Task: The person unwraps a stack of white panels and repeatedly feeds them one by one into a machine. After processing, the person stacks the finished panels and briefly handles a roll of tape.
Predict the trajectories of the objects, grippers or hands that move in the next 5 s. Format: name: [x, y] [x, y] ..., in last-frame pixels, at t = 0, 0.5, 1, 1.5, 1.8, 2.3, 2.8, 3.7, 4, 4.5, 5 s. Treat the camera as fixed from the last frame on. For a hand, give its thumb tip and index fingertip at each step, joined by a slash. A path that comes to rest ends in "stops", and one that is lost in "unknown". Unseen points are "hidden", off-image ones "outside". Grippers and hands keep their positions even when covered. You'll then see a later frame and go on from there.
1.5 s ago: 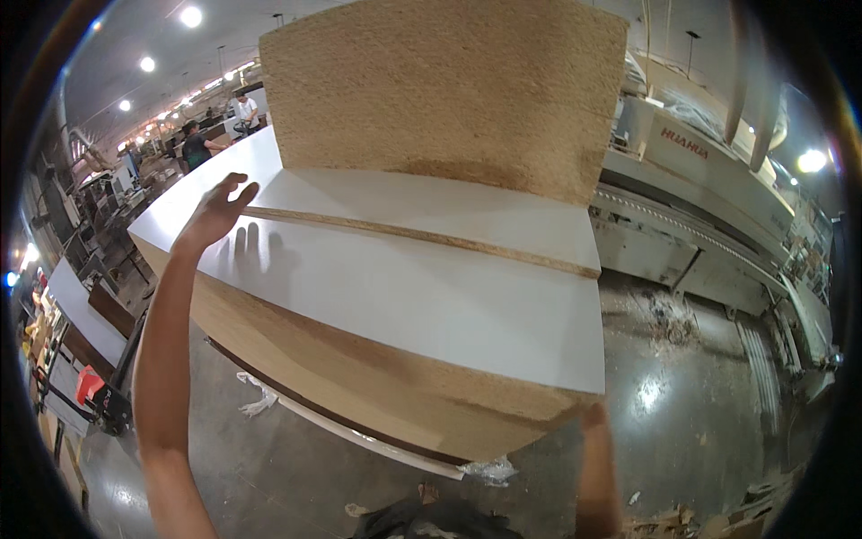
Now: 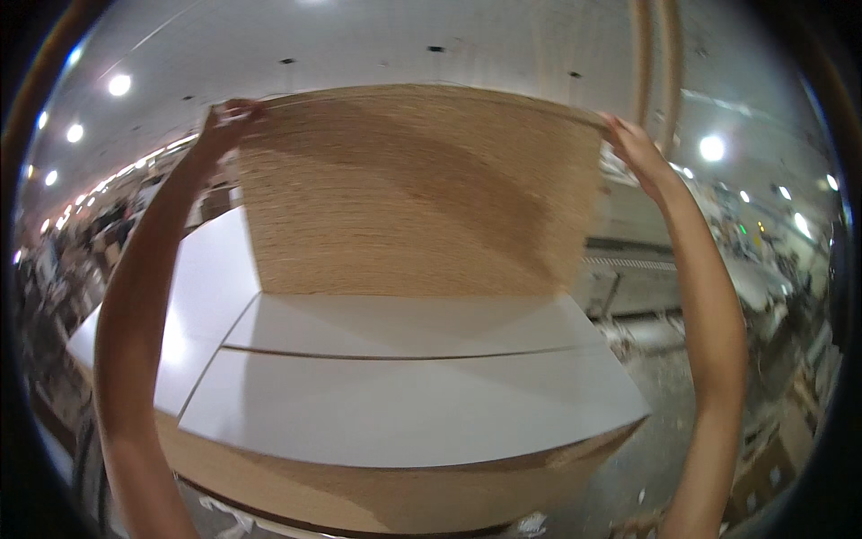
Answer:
stack of narrow white panels: [411, 195] [411, 195] [411, 195] [411, 195] [418, 232] [464, 213] [474, 206] [469, 169] [467, 168] [468, 158] [449, 158]
left hand: [265, 109]/[258, 106] [172, 108]/[157, 101] [727, 391]/[695, 406] [600, 309]/[582, 310] [540, 292]/[535, 285] [525, 342]/[542, 333] [526, 345]/[562, 348] [489, 239]/[508, 220] [481, 228]/[498, 210] [487, 202]/[489, 200] [468, 192]/[476, 194]
right hand: [606, 113]/[595, 117] [601, 139]/[573, 136] [616, 302]/[585, 296] [520, 252]/[498, 238] [505, 264]/[484, 248] [540, 287]/[517, 256] [539, 286]/[523, 242] [478, 218]/[465, 214] [466, 203]/[458, 205] [452, 195]/[440, 195] [444, 198]/[433, 197]

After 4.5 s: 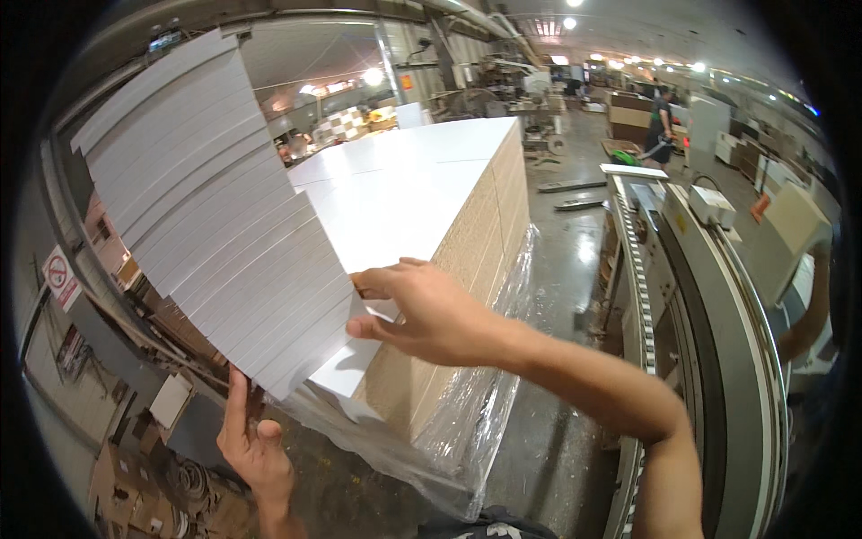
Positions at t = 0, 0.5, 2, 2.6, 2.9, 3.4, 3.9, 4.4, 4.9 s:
stack of narrow white panels: [213, 216] [311, 177] [420, 101] [475, 94] [496, 92] [512, 92] [510, 83] stops
narrow white panel: hidden hidden hidden hidden hidden hidden [514, 49] [507, 42] [574, 46]
left hand: [271, 423]/[231, 365] [312, 360]/[265, 350] [442, 123]/[404, 151] [501, 98]/[478, 121] [518, 95]/[500, 109] [525, 102]/[512, 107] [518, 57]/[523, 42] [515, 45]/[519, 38] [600, 64]/[603, 60]
right hand: [352, 321]/[358, 281] [384, 313]/[386, 275] [431, 135]/[409, 171] [480, 104]/[455, 130] [497, 96]/[480, 120] [512, 103]/[497, 113] [508, 126]/[495, 123] [508, 166]/[505, 176] [518, 78]/[526, 83]

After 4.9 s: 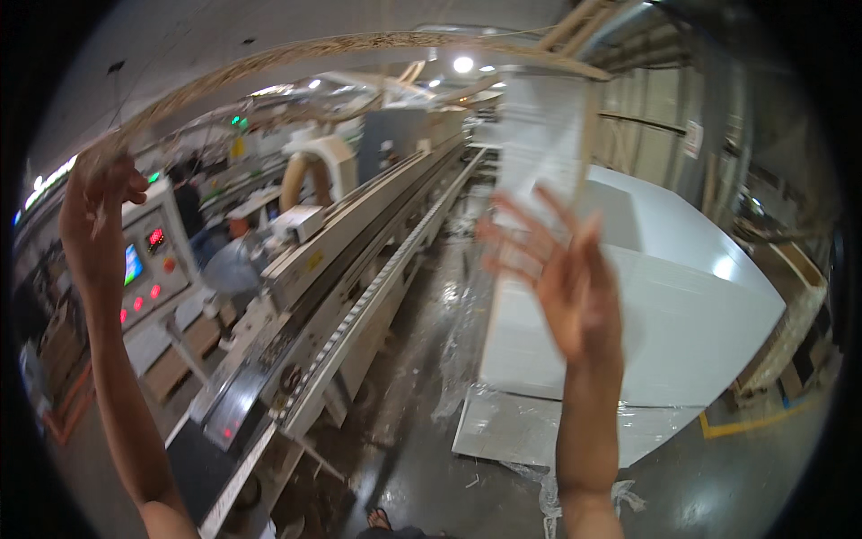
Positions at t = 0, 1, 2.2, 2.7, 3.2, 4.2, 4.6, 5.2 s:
narrow white panel: [343, 51] [249, 439] [283, 386] [313, 341] [326, 305] hidden hidden hidden
left hand: [122, 175]/[123, 152] [220, 502]/[214, 499] [227, 458]/[211, 455] [260, 426]/[240, 421] [333, 394]/[307, 377] [574, 97]/[565, 74] [562, 76]/[557, 66] [560, 74]/[558, 66]
right hand: [603, 216]/[536, 191] [273, 420]/[294, 402] [290, 374]/[302, 348] [314, 334]/[326, 318] [421, 436]/[438, 437] [499, 508]/[508, 511] [524, 416]/[530, 404] [430, 444]/[443, 421]

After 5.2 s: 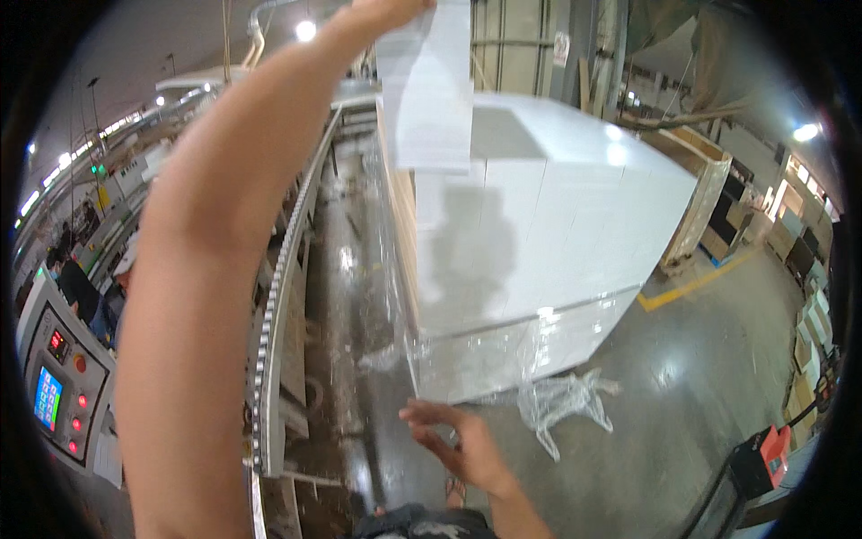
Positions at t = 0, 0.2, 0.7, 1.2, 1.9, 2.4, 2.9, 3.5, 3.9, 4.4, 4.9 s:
narrow white panel: [432, 1] [433, 1] outside [155, 401] [242, 501] [230, 484] [235, 460] [231, 420] [225, 383] hidden hidden
narrow white panel: hidden hidden hidden hidden hidden hidden hidden hidden hidden [447, 2] [465, 11]
left hand: outside [433, 7]/outside outside outside/[144, 514] outside outside outside [249, 468]/[229, 478] [261, 451]/[234, 430] [400, 154]/[411, 95] [456, 18]/[447, 10]
right hand: [413, 433]/[412, 403] [426, 433]/[424, 404] [480, 321]/[448, 279] [310, 245]/[279, 219] [254, 473]/[254, 464] [246, 465]/[254, 431] [245, 432]/[253, 402] [288, 398]/[288, 382] [480, 509]/[488, 515] [492, 450]/[493, 457] [506, 436]/[505, 443]

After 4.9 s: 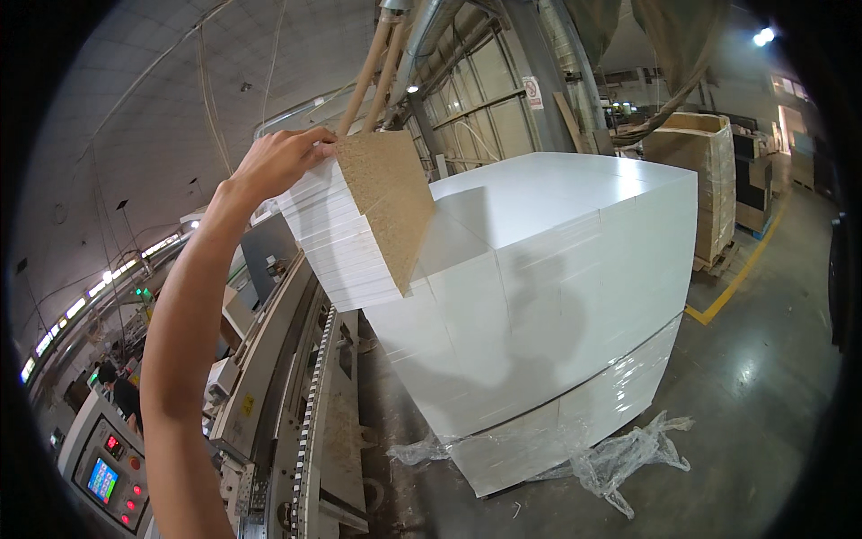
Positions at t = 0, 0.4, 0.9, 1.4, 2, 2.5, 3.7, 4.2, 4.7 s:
narrow white panel: [330, 143] [290, 156] [109, 282] [232, 538] outside outside [277, 500] [259, 476] hidden
left hand: [331, 151]/[329, 141] [259, 174]/[266, 154] unknown
right hand: [550, 516]/[551, 523] [554, 519]/[551, 525] [293, 264]/[275, 247] [293, 508]/[287, 496] outside outside/[297, 533] [183, 497]/[180, 489] outside/[153, 526] outside/[459, 528]

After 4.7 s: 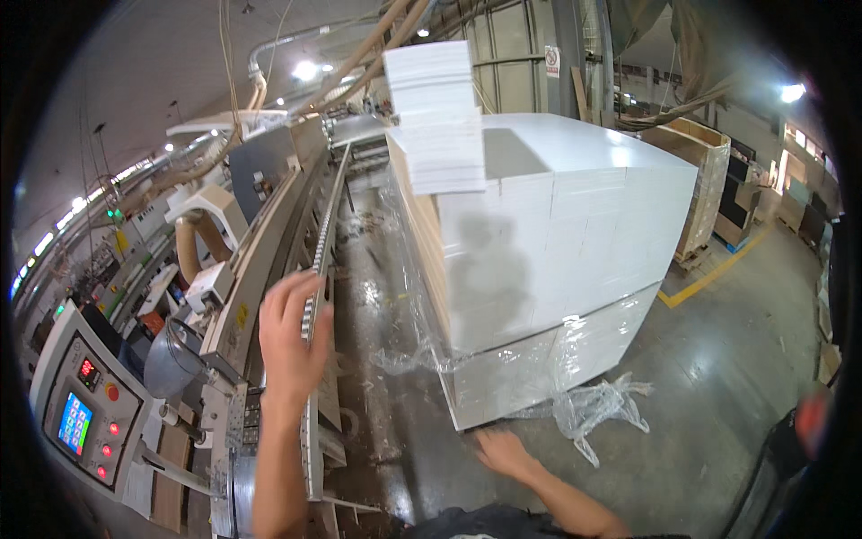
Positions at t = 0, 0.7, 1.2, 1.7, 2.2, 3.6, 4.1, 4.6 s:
narrow white panel: [426, 47] [452, 51] [407, 47] [170, 172] [283, 481] [259, 500] [255, 468] [243, 426]
left hand: [321, 309]/[314, 285] [424, 53]/[439, 45] [375, 45]/[386, 31] [54, 366]/[36, 316] outside outside [288, 533]/outside [282, 487]/[265, 485]
right hand: [476, 456]/[476, 445] [547, 514]/[546, 508] [529, 471]/[523, 451] [514, 85]/[399, 96] [326, 461]/[321, 443] [279, 504]/[274, 455] [273, 451]/[273, 409] [267, 436]/[276, 455]

